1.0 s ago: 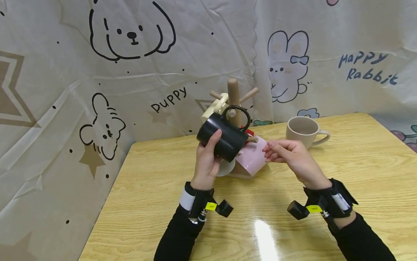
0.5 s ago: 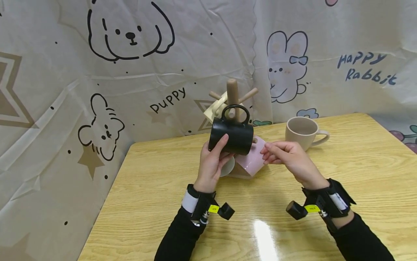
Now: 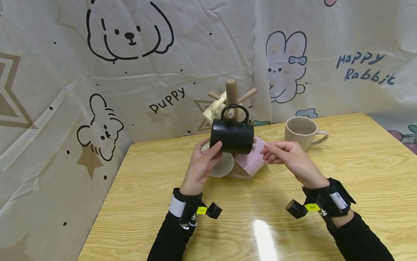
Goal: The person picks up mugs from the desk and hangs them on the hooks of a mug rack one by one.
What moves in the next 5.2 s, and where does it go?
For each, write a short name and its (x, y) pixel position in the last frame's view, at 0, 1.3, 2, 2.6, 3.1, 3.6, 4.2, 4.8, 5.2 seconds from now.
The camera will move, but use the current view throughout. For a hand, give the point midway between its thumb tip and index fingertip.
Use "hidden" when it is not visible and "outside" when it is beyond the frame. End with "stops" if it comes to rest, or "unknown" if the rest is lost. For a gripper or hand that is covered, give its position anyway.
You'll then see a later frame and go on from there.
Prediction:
black mug: (232, 136) (216, 115) stops
wooden mug rack: (233, 111) (233, 111) (233, 112) (233, 112) (235, 116) (232, 119) (234, 115) (235, 121) (235, 121)
left hand: (209, 141) (181, 170) stops
right hand: (257, 149) (259, 130) (245, 100) (237, 103) (245, 110) (236, 114) (231, 114) (268, 122) (308, 114)

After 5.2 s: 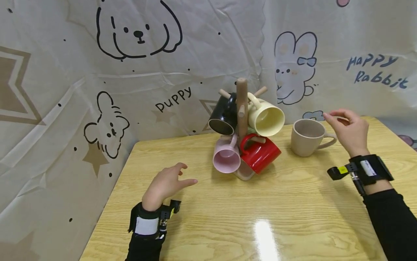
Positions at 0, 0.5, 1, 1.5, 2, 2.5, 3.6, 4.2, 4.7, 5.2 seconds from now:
gray-beige mug: (308, 138) (308, 137) (319, 125) (328, 125) (282, 147) (242, 174) (233, 184) (233, 184) (230, 158) (227, 143)
left hand: (188, 172) (188, 173) (188, 169) (189, 169) (188, 169) (187, 168) (225, 163) (228, 165) (219, 148) (214, 134)
right hand: (317, 116) (316, 137) (329, 127) (346, 124) (303, 139) (263, 161) (255, 168) (254, 167) (270, 155) (270, 154)

